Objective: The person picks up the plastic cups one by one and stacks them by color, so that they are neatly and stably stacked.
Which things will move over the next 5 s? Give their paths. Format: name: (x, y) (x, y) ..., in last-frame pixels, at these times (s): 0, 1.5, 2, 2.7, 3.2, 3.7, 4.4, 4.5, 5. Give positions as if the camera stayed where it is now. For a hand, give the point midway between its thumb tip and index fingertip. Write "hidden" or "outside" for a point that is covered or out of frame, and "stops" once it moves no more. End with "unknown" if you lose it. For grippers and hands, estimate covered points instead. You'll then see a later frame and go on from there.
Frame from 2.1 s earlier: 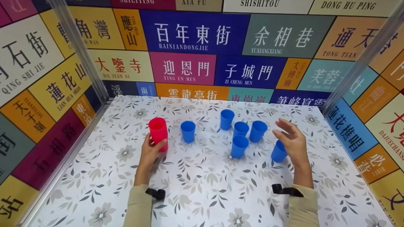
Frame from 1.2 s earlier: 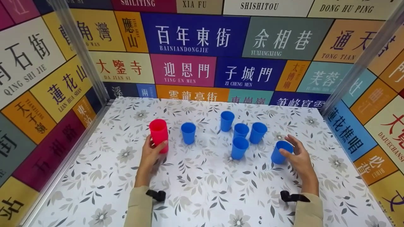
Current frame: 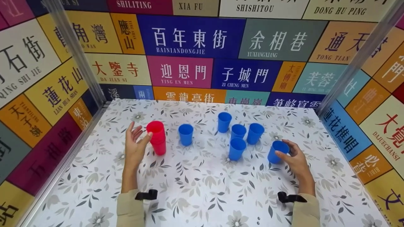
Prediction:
blue plastic cup: (186, 134) (186, 134) (186, 134) (186, 132) (185, 132) (187, 129) (203, 122) (207, 121) (228, 117)
left hand: (147, 124) (188, 127) (191, 134) (189, 129) (189, 126) (192, 123) (209, 116) (213, 116) (235, 111)

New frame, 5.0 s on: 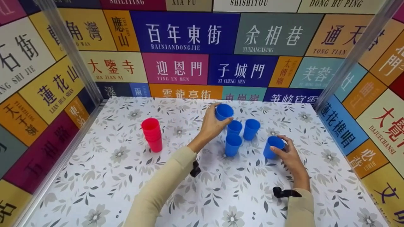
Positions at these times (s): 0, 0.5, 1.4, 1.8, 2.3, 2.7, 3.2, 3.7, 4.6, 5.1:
blue plastic cup: (223, 113) (247, 114) (275, 124) (281, 131) (280, 135) (276, 142) stops
left hand: (230, 107) (253, 109) (281, 118) (287, 125) (286, 129) (280, 127) (268, 123) (257, 122) (236, 133) (238, 135)

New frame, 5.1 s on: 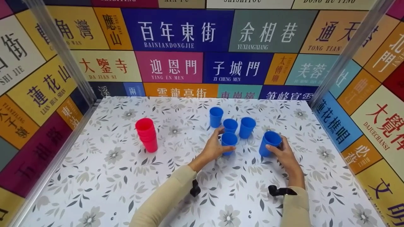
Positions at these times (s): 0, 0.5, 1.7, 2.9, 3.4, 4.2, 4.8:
blue plastic cup: (229, 143) (229, 142) (250, 135) (275, 124) (275, 132) (273, 136) (273, 136)
left hand: (234, 134) (236, 136) (256, 127) (282, 117) (282, 122) (269, 117) (252, 113)

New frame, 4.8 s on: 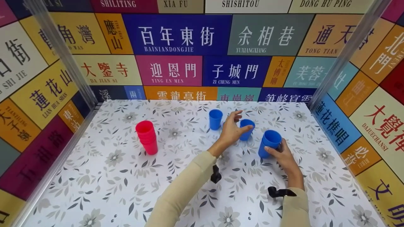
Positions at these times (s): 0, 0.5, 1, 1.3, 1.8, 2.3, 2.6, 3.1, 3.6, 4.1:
blue plastic cup: (229, 130) (229, 130) (229, 130) (229, 130) (229, 129) (229, 130) (231, 128) (235, 120) (250, 114) (268, 114)
left hand: (251, 115) (240, 117) (233, 121) (232, 123) (231, 124) (233, 124) (235, 121) (240, 114) (254, 108) (272, 108)

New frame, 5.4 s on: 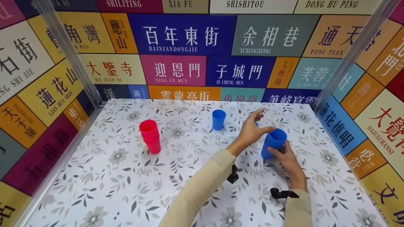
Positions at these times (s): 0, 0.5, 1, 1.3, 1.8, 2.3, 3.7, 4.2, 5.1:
blue plastic cup: (218, 119) (218, 119) (218, 119) (218, 119) (218, 119) (219, 118) (235, 120) (250, 117) (276, 117)
left hand: (272, 115) (245, 106) (226, 104) (222, 107) (221, 111) (222, 112) (240, 114) (256, 111) (282, 110)

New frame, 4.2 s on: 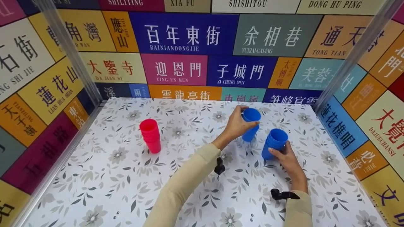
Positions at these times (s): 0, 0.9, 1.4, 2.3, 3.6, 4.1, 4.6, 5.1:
blue plastic cup: (251, 117) (277, 117) (285, 127) (279, 134) stops
left hand: (257, 112) (283, 110) (292, 120) (284, 119) (254, 118) (255, 121) stops

